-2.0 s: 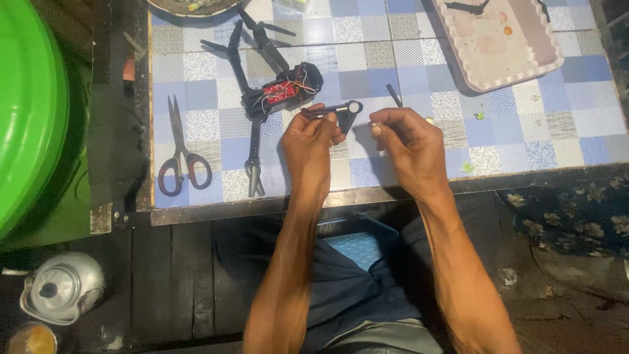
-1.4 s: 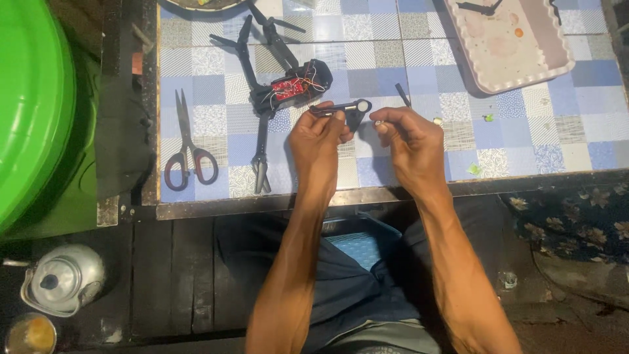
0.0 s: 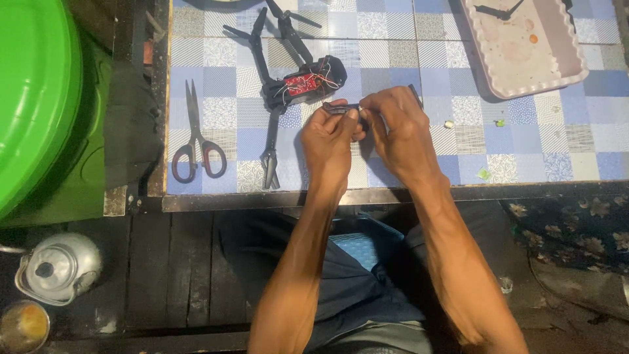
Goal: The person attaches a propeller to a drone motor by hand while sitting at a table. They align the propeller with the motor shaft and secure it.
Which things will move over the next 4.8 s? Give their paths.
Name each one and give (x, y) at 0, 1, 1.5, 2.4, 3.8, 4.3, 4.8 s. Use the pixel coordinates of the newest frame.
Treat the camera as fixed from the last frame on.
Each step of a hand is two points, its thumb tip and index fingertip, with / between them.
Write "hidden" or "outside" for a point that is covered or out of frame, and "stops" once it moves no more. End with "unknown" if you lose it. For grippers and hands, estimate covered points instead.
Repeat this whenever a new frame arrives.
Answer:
right hand: (366, 111)/(365, 102) (368, 110)/(365, 102) (364, 112)/(361, 101) (364, 113)/(364, 102) (360, 114)/(356, 105) stops

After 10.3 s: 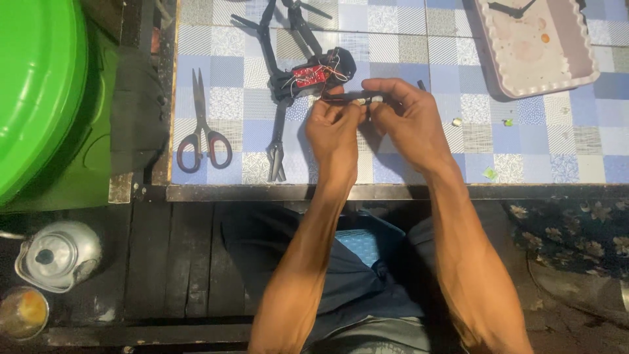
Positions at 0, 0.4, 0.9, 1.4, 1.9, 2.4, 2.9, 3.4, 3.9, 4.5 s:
right hand: (374, 108)/(365, 87) (374, 110)/(364, 90) (376, 110)/(363, 90) (382, 109)/(376, 77) (382, 103)/(378, 84) (378, 102)/(375, 87) (360, 75)/(358, 74) (387, 97)/(386, 82) (365, 104)/(365, 82) (364, 102)/(365, 86)

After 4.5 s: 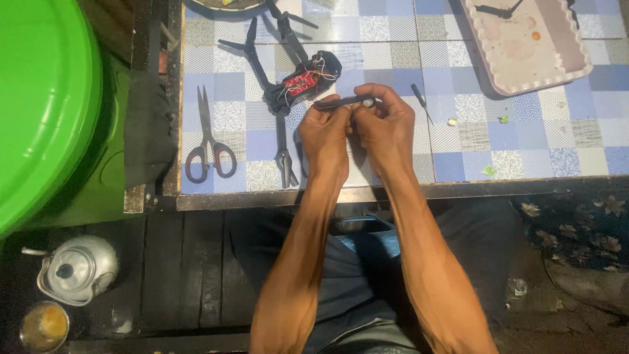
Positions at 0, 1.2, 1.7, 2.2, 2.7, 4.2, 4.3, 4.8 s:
right hand: (355, 106)/(355, 92) (360, 105)/(358, 90) (362, 101)/(357, 91) (360, 99)/(355, 90) (369, 108)/(360, 87) (371, 107)/(367, 91) (371, 108)/(367, 92) (370, 107)/(370, 97)

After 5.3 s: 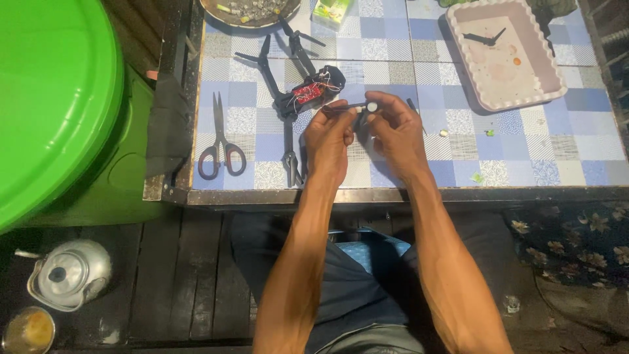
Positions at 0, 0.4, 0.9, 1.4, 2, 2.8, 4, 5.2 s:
left hand: (354, 113)/(346, 105) (356, 115)/(345, 102) (353, 115)/(350, 99) (352, 114)/(352, 99) (348, 113)/(342, 97) (348, 114)/(334, 96) (352, 116)/(343, 100) (331, 101)/(335, 107)
right hand: (368, 119)/(367, 97) (376, 103)/(370, 98) (372, 113)/(370, 108) (376, 122)/(362, 103) (373, 122)/(369, 111) (380, 109)/(382, 108) (359, 87)/(352, 89) (370, 105)/(364, 108)

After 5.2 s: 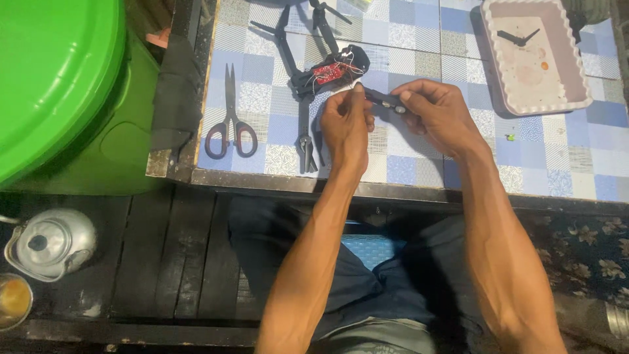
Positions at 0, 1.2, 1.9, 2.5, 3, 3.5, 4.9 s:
right hand: (402, 96)/(394, 99) (433, 70)/(388, 91) (433, 80)/(423, 78) (398, 73)/(393, 74) (387, 78)/(375, 77) (436, 71)/(411, 94) (489, 62)/(431, 104)

